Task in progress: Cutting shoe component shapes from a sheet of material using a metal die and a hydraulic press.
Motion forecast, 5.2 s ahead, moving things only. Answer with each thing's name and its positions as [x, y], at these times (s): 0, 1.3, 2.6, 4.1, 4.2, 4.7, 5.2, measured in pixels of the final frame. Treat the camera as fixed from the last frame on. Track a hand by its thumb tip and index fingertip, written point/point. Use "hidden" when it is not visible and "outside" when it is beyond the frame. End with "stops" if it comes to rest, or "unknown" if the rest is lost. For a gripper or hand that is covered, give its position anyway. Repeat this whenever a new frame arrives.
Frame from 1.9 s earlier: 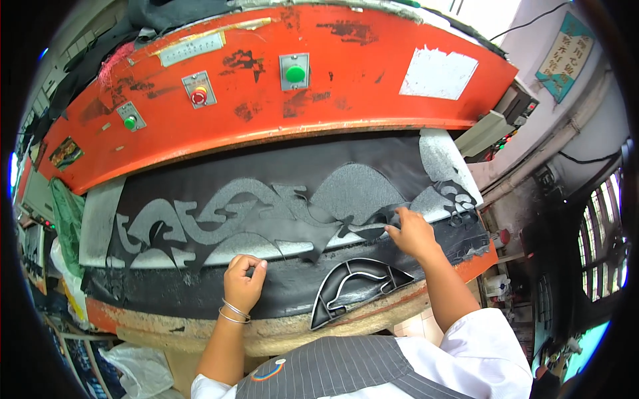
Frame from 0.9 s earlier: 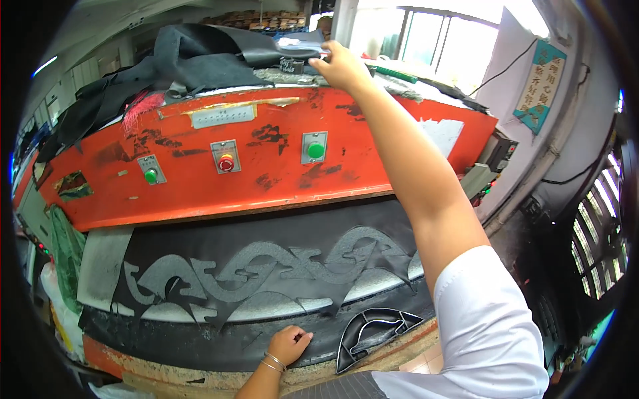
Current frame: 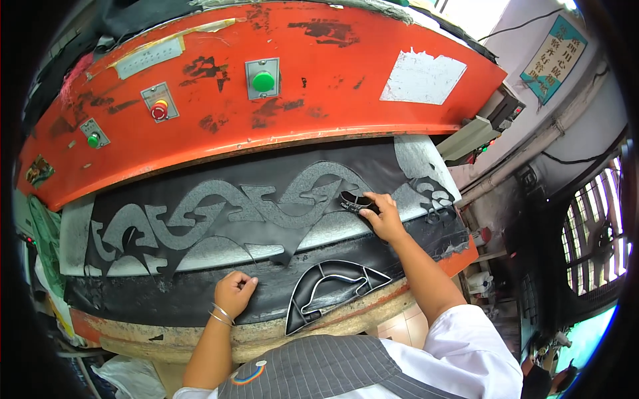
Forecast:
small oval metal cutting die: [356, 202] hidden [269, 210] hidden hidden [270, 195] [270, 218]
left hand: [255, 281]/[249, 285] [163, 236]/[160, 246] [262, 222]/[257, 205] [211, 296]/[210, 296] [216, 301]/[215, 299] [224, 310]/[221, 312] [223, 232]/[224, 225]
right hand: [362, 213]/[365, 196] [258, 187]/[272, 176] [276, 223]/[274, 199] [285, 175]/[294, 166] [285, 185]/[296, 172] [276, 208]/[275, 181] [292, 223]/[273, 226]

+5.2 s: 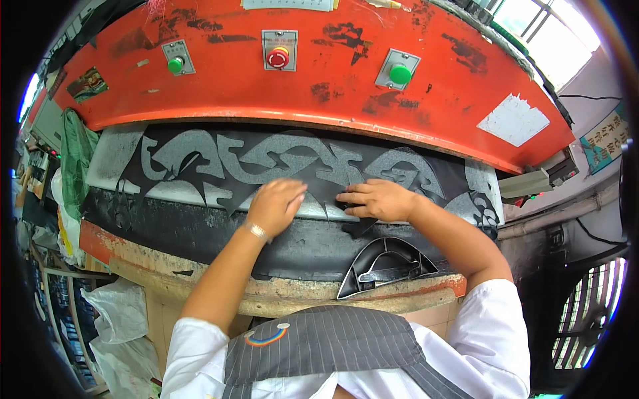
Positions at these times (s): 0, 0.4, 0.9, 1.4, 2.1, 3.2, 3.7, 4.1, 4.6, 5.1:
small oval metal cutting die: [348, 200] [362, 174] [322, 188] [315, 173] hidden [209, 167] [180, 173] [172, 178] stops
left hand: [299, 202]/[300, 195] [298, 192]/[297, 183] [300, 192]/[302, 183] [190, 128]/[192, 131] [263, 274]/[261, 273] [138, 170]/[133, 169] [134, 175]/[141, 168] [120, 165]/[119, 158] [162, 120]/[159, 133] [144, 251]/[143, 253]
right hand: [366, 211]/[347, 209] [364, 191]/[363, 170] [327, 206]/[331, 178] [376, 153]/[395, 135] [356, 173]/[362, 170] [185, 174]/[192, 154] [151, 189]/[149, 163] [155, 183]/[160, 148] [448, 110]/[476, 130] [146, 148]/[155, 136]

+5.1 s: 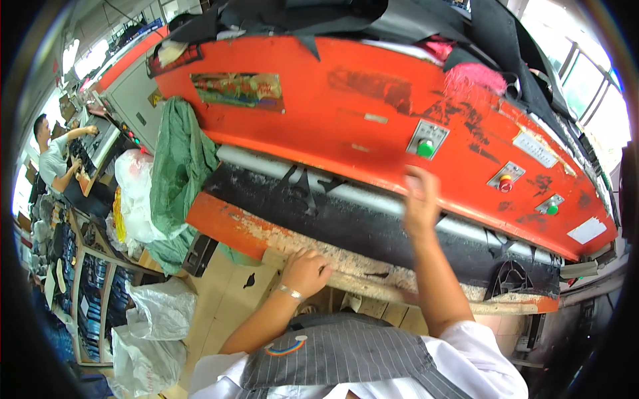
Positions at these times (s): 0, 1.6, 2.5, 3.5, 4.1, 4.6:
small oval metal cutting die: [316, 194] [316, 194] [316, 194] [293, 170] [325, 234] [394, 270]
small black cut pieces: hidden hidden hidden hidden [347, 238] [426, 282]
left hand: [330, 268]/[324, 269] [288, 208]/[285, 198] [342, 278]/[335, 280] [292, 212]/[289, 186] [339, 245]/[338, 226] [423, 288]/[415, 277]
right hand: [419, 181]/[419, 171] [357, 184]/[375, 169] [557, 205]/[567, 210] [298, 170]/[309, 161] [348, 251]/[353, 235] [424, 295]/[429, 284]

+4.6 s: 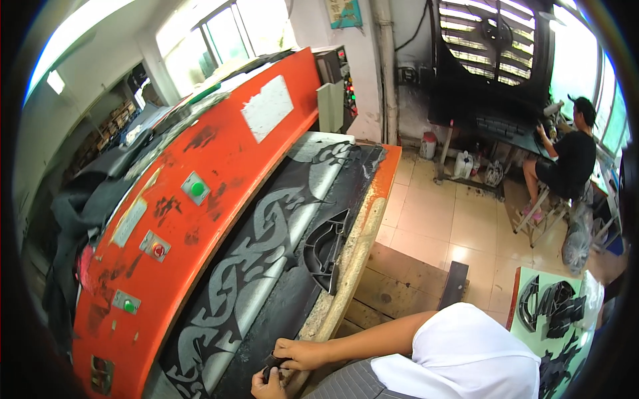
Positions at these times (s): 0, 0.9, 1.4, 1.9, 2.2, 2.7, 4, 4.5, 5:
small oval metal cutting die: [271, 370] [287, 330] [301, 350] stops
black sheet of material with cut-outs: [240, 259] [240, 259] [240, 259] [240, 259] [240, 259] [259, 282] [270, 271] [266, 270] [264, 255]
small black cut pieces: [274, 363] [314, 339] hidden hidden hidden hidden hidden hidden hidden
left hand: [275, 370]/[267, 369] [321, 346]/[318, 335] [335, 362]/[334, 350] [314, 376]/[295, 365] outside [181, 379]/[180, 381] [179, 383]/[179, 390] [189, 397]/outside [190, 341]/[181, 343]
right hand: [286, 367]/[276, 361] [325, 348]/[314, 334] [490, 378]/[493, 378] [570, 249]/[573, 243] [475, 198]/[477, 189] [321, 219]/[322, 212] [313, 176]/[324, 171] [329, 175]/[340, 173] [339, 199]/[348, 198]

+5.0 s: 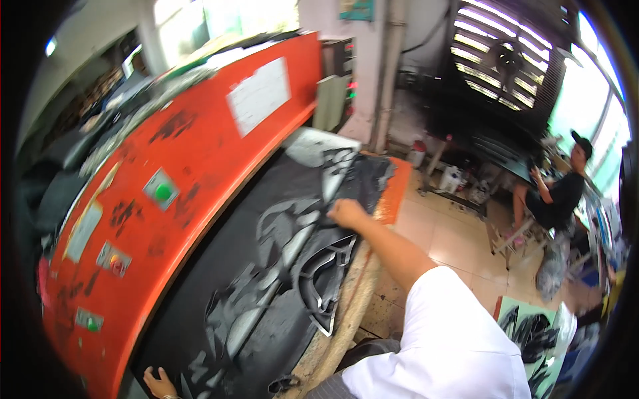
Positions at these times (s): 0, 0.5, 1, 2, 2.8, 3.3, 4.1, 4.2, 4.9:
large arch-shaped metal cutting die: [324, 280] [324, 280] [324, 280] [324, 280] [325, 276] [350, 272] outside [179, 398] [181, 387]
black sheet of material with cut-outs: [235, 264] [250, 225] [256, 214] [260, 232] [215, 389] stops
left hand: [161, 368]/[151, 368] [239, 305]/[222, 287] [264, 333]/[250, 314] [194, 365]/[175, 357] outside outside outside outside [173, 398]/[153, 390]
right hand: [327, 214]/[337, 213] [329, 216]/[332, 214] [325, 215]/[326, 213] [321, 221]/[325, 216] [318, 302]/[329, 287] [338, 296]/[346, 276] outside outside [206, 388]/[193, 371]

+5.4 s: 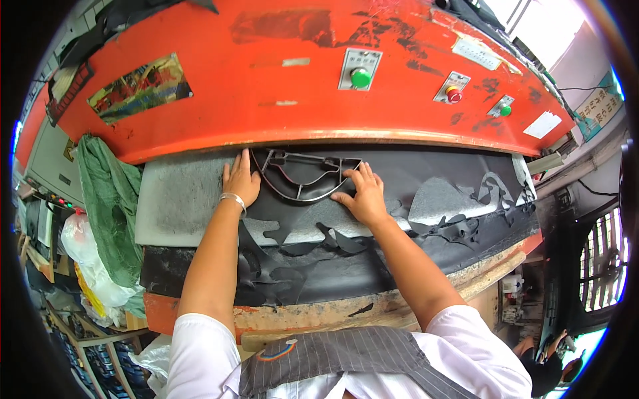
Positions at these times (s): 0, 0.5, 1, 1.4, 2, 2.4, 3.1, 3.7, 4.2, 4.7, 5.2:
large arch-shaped metal cutting die: [305, 175] hidden hidden hidden [296, 180] [358, 180] [338, 165] [343, 161] [347, 173] hidden hidden
left hand: [252, 176]/[243, 151] [414, 154]/[402, 154] [325, 296]/[312, 303] [312, 315]/[306, 319] [301, 249]/[294, 227] [294, 240]/[286, 218] [285, 185]/[280, 178] [284, 178]/[280, 176] [292, 175]/[285, 168] [386, 157]/[367, 175] [327, 325]/[318, 330]
right hand: [337, 196]/[350, 172] [542, 134]/[546, 138] [564, 159]/[566, 150] [347, 207]/[335, 201] [293, 205]/[292, 201] [380, 143]/[373, 130] [361, 153]/[363, 148] [381, 194]/[386, 162] [452, 155]/[466, 138] [534, 123]/[540, 124] [365, 217]/[383, 182]

